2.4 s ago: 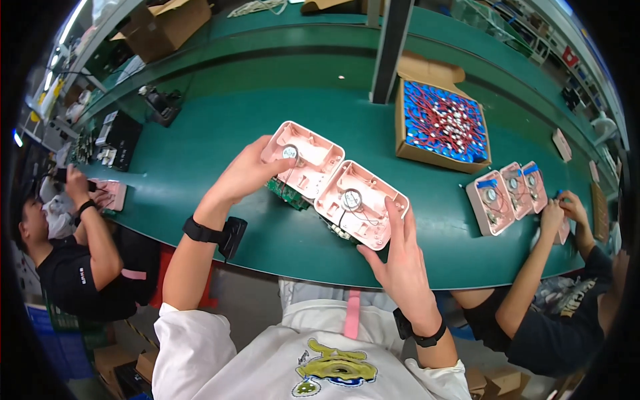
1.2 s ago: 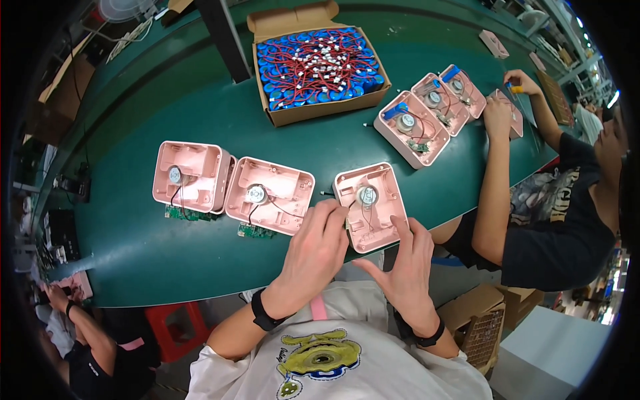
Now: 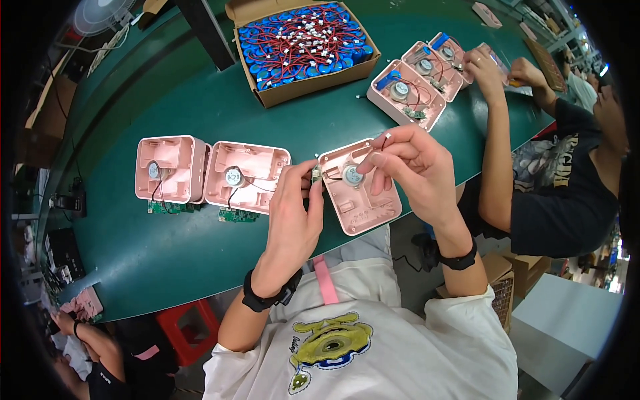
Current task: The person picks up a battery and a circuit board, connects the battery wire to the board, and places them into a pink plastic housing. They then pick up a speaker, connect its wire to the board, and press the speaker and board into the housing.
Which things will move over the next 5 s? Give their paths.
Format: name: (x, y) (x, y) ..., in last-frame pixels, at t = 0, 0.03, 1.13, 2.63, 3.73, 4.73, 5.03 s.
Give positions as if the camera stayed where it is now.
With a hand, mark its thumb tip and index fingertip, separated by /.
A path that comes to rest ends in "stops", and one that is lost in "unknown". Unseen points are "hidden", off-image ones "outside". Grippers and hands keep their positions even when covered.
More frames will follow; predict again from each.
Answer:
green circuit board: (316, 175) (316, 175) (324, 170) (331, 179) stops
left hand: (317, 185)/(314, 163) (317, 184)/(314, 163) (327, 177)/(322, 164) (335, 182)/(332, 169) (326, 185)/(324, 174) (331, 184)/(326, 173) (331, 183)/(328, 173)
right hand: (376, 157)/(371, 151) (379, 152)/(371, 147) (366, 176)/(362, 177) (352, 175)/(352, 172) (371, 154)/(366, 145) (362, 52)/(366, 48) (349, 48)/(349, 46)

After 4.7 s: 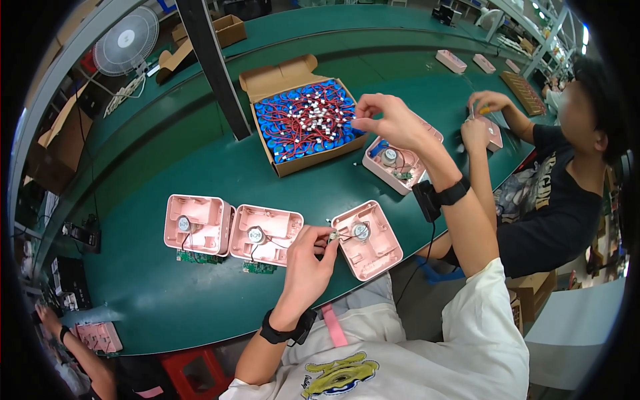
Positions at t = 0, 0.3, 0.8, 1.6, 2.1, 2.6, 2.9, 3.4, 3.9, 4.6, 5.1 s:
pink plastic housing with speaker: (367, 240) (367, 240) (367, 240) (367, 240) (367, 240) (367, 240) (367, 240) (367, 240) (359, 239) (356, 240) (369, 193)
green circuit board: (332, 237) (332, 237) (332, 238) (333, 237) (335, 233) (334, 234) (336, 234) (334, 235) (333, 237) (354, 268) hidden
blue battery with red wire: (358, 128) (348, 131) (353, 128) (379, 210) (377, 223) (375, 234) (374, 233) (371, 237) (372, 233) (361, 229) (372, 180)
left hand: (335, 241)/(331, 233) (336, 240)/(333, 232) (336, 240)/(333, 232) (335, 241)/(332, 231) (338, 238)/(335, 230) (338, 238)/(335, 229) (339, 238)/(334, 229) (338, 240)/(335, 231) (335, 240)/(330, 231) (352, 275)/(346, 263) (307, 278)/(303, 260)
right hand: (355, 126)/(358, 122) (345, 124)/(345, 121) (357, 117)/(352, 117) (366, 166)/(360, 168) (352, 227)/(353, 220) (350, 233)/(351, 227) (351, 234)/(353, 228) (350, 234)/(352, 232) (382, 238)/(372, 219) (378, 279)/(371, 230) (372, 223)/(377, 184)

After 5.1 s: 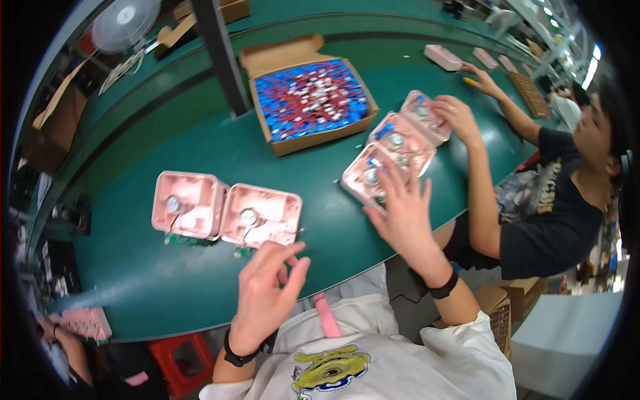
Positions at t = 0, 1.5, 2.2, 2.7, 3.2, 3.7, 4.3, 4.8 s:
pink plastic housing with speaker: (375, 178) (397, 151) stops
pink plastic housing with speaker: (261, 217) (284, 228) (326, 248) stops
green circuit board: (244, 252) (247, 237) (294, 228) (298, 235) (300, 232) (303, 238) (301, 240) (296, 247)
blue battery with red wire: (378, 165) (404, 145) stops
left hand: (304, 265)/(301, 245) (246, 244)/(244, 225) (291, 242)/(285, 221) (299, 236)/(293, 228) (301, 239)/(295, 232) (305, 242)/(299, 235) (302, 243)/(297, 236) (296, 250)/(293, 243)
right hand: (373, 210)/(382, 169) (323, 212)/(308, 206) (327, 201)/(324, 198) (337, 205)/(332, 204) (316, 235)/(321, 228) (320, 231)/(323, 227) (316, 235)/(319, 233) (337, 193)/(335, 180)

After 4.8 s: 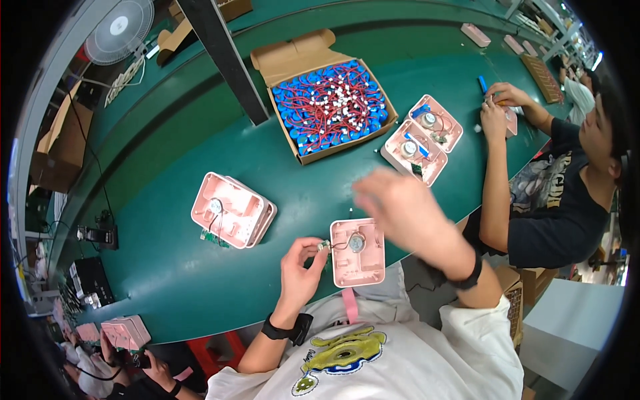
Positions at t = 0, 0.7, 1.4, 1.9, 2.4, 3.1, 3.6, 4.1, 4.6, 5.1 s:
pink plastic housing with speaker: (358, 252) (358, 252) (358, 252) (358, 252) (358, 252) (358, 252) (358, 252) (353, 252) (379, 187) (405, 158)
green circuit board: (324, 247) (325, 240) (324, 241) (325, 236) (331, 246) (327, 245) (331, 248) (332, 262) hidden hidden
blue battery with red wire: hidden (318, 145) (365, 151) (364, 240) (367, 237) (351, 236) (350, 232) (355, 226) (362, 181) (396, 143)
left hand: (324, 250)/(322, 243) (328, 242)/(325, 233) (325, 237)/(323, 230) (329, 238)/(323, 232) (334, 248)/(330, 241) (331, 248)/(327, 244) (335, 250)/(332, 245) (327, 252)/(324, 245) (297, 261)/(295, 255) (251, 235)/(247, 231)
right hand: (362, 203)/(360, 190) (325, 138)/(317, 132) (363, 82)/(349, 78) (357, 209)/(352, 201) (364, 201)/(357, 195) (347, 242)/(347, 239) (346, 248)/(348, 245) (354, 277)/(354, 242) (374, 216)/(365, 191) (405, 183)/(404, 152)

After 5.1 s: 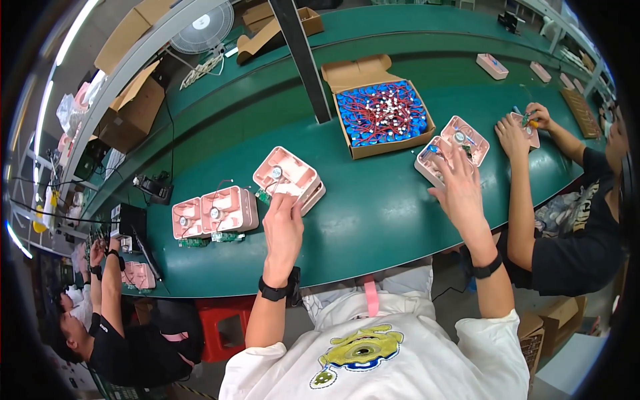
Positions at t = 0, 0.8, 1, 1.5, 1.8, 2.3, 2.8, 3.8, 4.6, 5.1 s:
pink plastic housing with speaker: (285, 177) (392, 225) (397, 223) (399, 230) stops
green circuit board: (264, 197) (363, 229) (367, 222) (361, 221) (366, 227) (367, 226) (371, 226) (374, 227) (378, 225) (367, 231)
left hand: (299, 205)/(297, 201) (372, 263)/(380, 256) (376, 259)/(381, 252) (359, 221)/(355, 210) (363, 220)/(360, 213) (368, 222)/(363, 219) (372, 225)/(369, 218) (375, 233)/(372, 223) (376, 231)/(376, 220) (370, 227)/(368, 217)
right hand: (439, 186)/(439, 157) (383, 234)/(382, 225) (392, 220)/(392, 215) (409, 210)/(407, 207) (418, 207)/(415, 206) (411, 205)/(412, 204) (383, 215)/(386, 215) (383, 223)/(387, 223) (385, 222)/(386, 219) (406, 155)/(402, 148)

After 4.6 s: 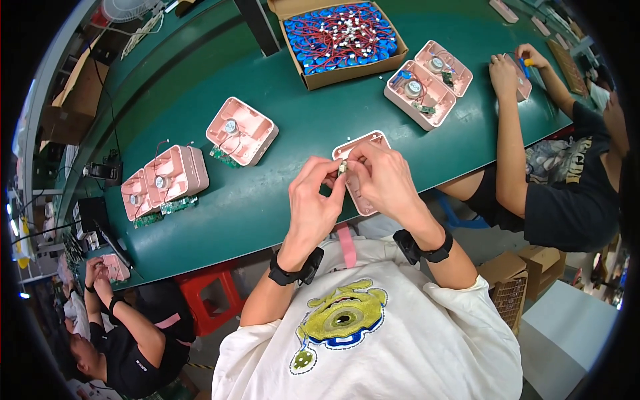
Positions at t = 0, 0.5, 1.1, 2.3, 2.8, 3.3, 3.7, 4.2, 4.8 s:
green circuit board: (342, 169) (330, 176) (334, 173) (325, 163) (320, 169) (312, 173) (318, 169) (321, 158) (333, 156)
blue battery with red wire: hidden hidden hidden (387, 133) (386, 137) (374, 131) (390, 146) hidden hidden
left hand: (341, 176)/(340, 162) (334, 171)/(331, 159) (334, 175)/(332, 165) (325, 156)/(324, 150) (320, 161)/(320, 154) (313, 165)/(313, 158) (319, 165)/(319, 156) (326, 160)/(323, 153) (337, 160)/(333, 152)
right hand: (352, 163)/(353, 160) (370, 83)/(365, 75) (330, 56)/(329, 47) (368, 86)/(361, 85) (382, 110)/(388, 108) (356, 105)/(348, 97) (371, 115)/(366, 110) (361, 131)/(360, 130) (352, 155)/(354, 149)

